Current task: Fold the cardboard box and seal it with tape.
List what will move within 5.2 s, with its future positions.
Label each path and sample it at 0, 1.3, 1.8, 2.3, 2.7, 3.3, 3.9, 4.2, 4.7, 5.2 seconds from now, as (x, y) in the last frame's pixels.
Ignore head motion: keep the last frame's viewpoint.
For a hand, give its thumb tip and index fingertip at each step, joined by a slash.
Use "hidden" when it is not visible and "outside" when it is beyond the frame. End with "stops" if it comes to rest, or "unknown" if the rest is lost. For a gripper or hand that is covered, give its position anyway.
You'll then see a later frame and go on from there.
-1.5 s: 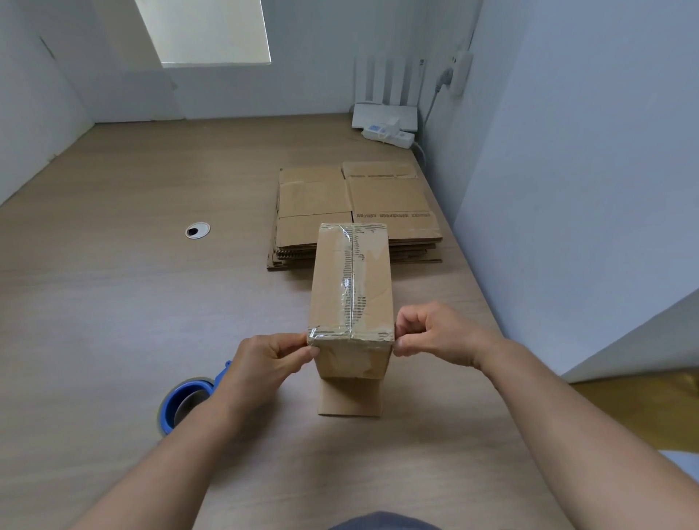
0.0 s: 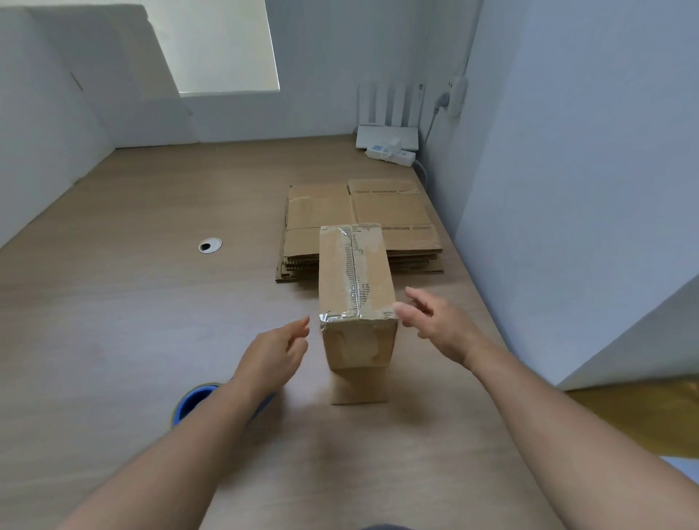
narrow cardboard box marked K6: (357, 301) (360, 309) (346, 354) (348, 358) (346, 354) (294, 300) outside outside hidden outside
left hand: (302, 336)/(308, 312) (333, 291)/(335, 291) (288, 325)/(296, 329) (361, 380)/(311, 341) (291, 347)/(290, 362) (256, 375)/(262, 365) outside unknown
right hand: (388, 305)/(402, 286) (406, 289)/(402, 318) (388, 313)/(383, 342) (341, 342)/(365, 333) (342, 379)/(370, 352) (373, 295)/(383, 317) outside outside unknown

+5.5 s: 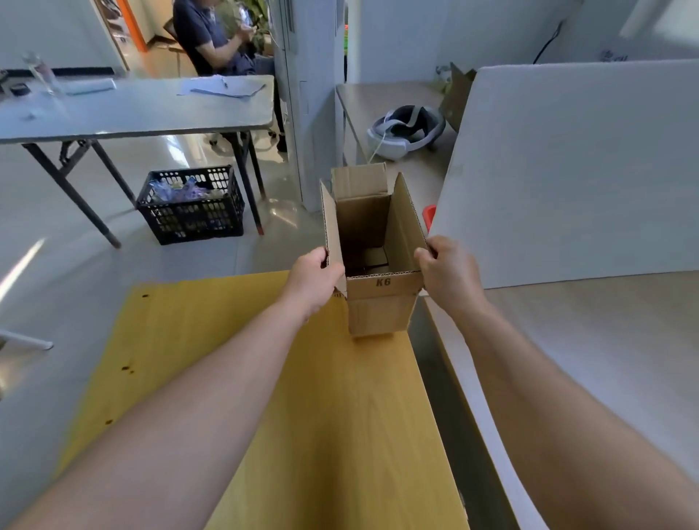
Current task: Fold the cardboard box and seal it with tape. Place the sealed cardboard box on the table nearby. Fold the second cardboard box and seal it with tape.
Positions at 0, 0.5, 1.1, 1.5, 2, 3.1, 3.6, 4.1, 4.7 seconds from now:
narrow cardboard box marked K6: (374, 254) (388, 257) (383, 256) (383, 256) (383, 256) hidden hidden hidden hidden
left hand: (337, 267)/(335, 273) (366, 251)/(354, 252) (390, 328)/(356, 289) outside/(453, 507) outside unknown
right hand: (422, 246)/(418, 251) (432, 230)/(430, 248) (481, 317)/(483, 302) outside outside unknown

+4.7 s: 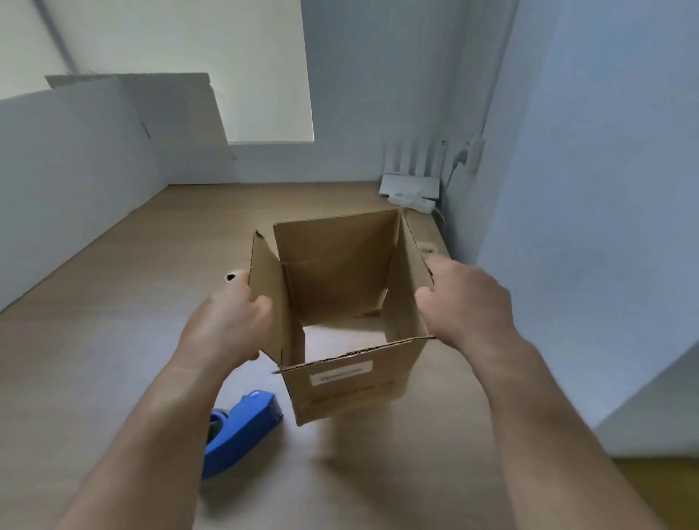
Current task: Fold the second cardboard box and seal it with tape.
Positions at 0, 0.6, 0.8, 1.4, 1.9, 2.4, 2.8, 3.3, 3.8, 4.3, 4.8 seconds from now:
cardboard box with white label: (344, 317) (339, 381) (344, 381) (363, 390) (365, 392) (352, 406) (342, 407) (342, 406) (344, 406) (352, 414) (352, 414)
blue tape dispenser: (238, 433) (238, 433) (238, 433) (238, 433) (238, 433) (238, 433) (238, 433) (234, 423) (249, 342) (328, 356) (344, 360)
left hand: (257, 295)/(264, 294) (290, 384)/(315, 366) (267, 410)/(301, 371) (314, 382)/(312, 382) (318, 365)/(314, 359) (320, 380)/(318, 349) (319, 378)/(324, 348) (251, 436)/(220, 426) (256, 360)/(238, 343) (330, 375)/(323, 339) (349, 375)/(341, 357)
right hand: (434, 283)/(434, 278) (395, 354)/(375, 364) (435, 386)/(388, 361) (407, 377)/(432, 341) (398, 312)/(390, 298) (383, 372)/(381, 355) (375, 375)/(370, 347) (358, 378)/(366, 351) (356, 385)/(368, 379) (378, 364)/(384, 334) (400, 346)/(395, 351)

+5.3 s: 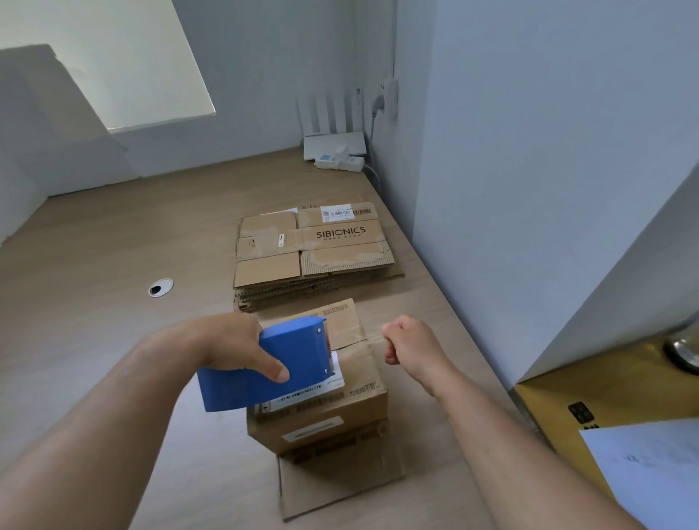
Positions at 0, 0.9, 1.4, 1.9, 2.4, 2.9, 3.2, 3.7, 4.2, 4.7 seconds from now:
cardboard box with white label: (322, 399) (315, 398) (315, 385) (306, 391) stops
blue tape dispenser: (268, 366) (281, 369) (141, 401) (141, 413) (135, 399) (149, 427) (146, 443) stops
left hand: (289, 372)/(268, 360) (294, 383)/(271, 363) (168, 406)/(141, 401) (164, 420)/(144, 413) (185, 394)/(177, 379) (159, 430)/(144, 431) (187, 394)/(164, 376) (285, 347)/(248, 369) (250, 356)/(255, 375) (237, 373)/(265, 378)
right hand: (389, 328)/(387, 341) (358, 325)/(364, 351) (369, 322)/(369, 344) (358, 326)/(359, 348) (359, 328)/(363, 352) (352, 327)/(360, 348) (351, 327)/(359, 346) (313, 335)/(361, 330) (341, 327)/(354, 341) (350, 333)/(356, 354)

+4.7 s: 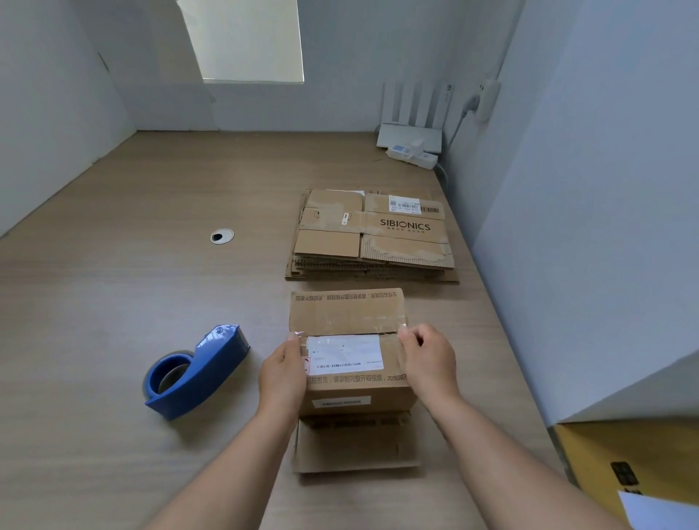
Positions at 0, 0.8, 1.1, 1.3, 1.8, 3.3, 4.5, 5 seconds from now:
cardboard box with white label: (351, 366) (358, 370) (359, 374) (363, 381) (365, 363) (367, 345) stops
blue tape dispenser: (197, 372) (197, 372) (197, 372) (197, 372) (197, 372) (211, 347) (232, 416) (230, 408)
left hand: (289, 333)/(313, 345) (310, 358)/(300, 334) (316, 371)/(268, 326) (331, 374)/(279, 329) (375, 395)/(320, 358) (223, 364)/(205, 362) (248, 421)/(228, 403) (256, 402)/(231, 402)
right hand: (403, 325)/(404, 347) (396, 304)/(408, 334) (414, 286)/(409, 303) (432, 316)/(460, 332) (367, 389)/(429, 333) (305, 326)/(307, 325) (466, 363)/(464, 379) (446, 364)/(442, 376)

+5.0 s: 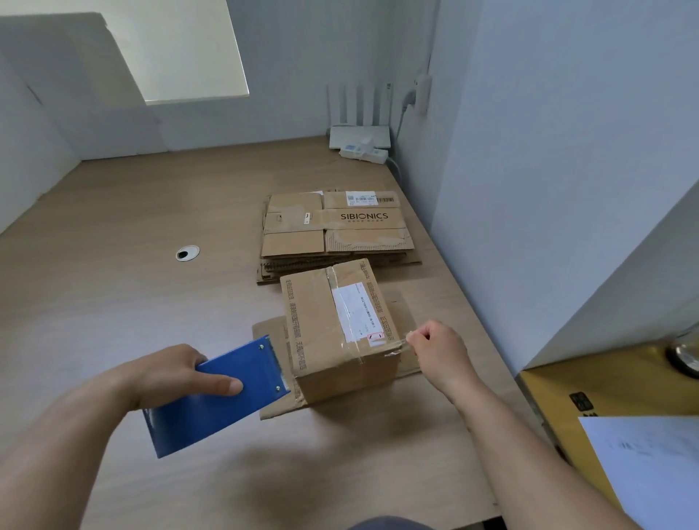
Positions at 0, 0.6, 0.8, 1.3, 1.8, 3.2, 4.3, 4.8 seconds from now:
cardboard box with white label: (341, 330) (341, 330) (346, 317) (342, 319) (337, 320) (340, 314) (340, 307) (338, 305)
blue tape dispenser: (216, 397) (265, 390) (271, 385) (264, 402) (223, 389) (200, 402) stops
left hand: (240, 387)/(219, 398) (289, 376)/(269, 387) (295, 370)/(276, 383) (289, 374)/(260, 390) (221, 387)/(199, 387) (320, 345)/(300, 325) (303, 351)/(307, 354) (305, 320)/(304, 343)
right hand: (414, 331)/(412, 342) (417, 313)/(416, 320) (385, 312)/(408, 305) (385, 316)/(406, 309) (371, 321)/(400, 314) (373, 333)/(397, 323) (392, 329)/(406, 330) (380, 302)/(393, 318)

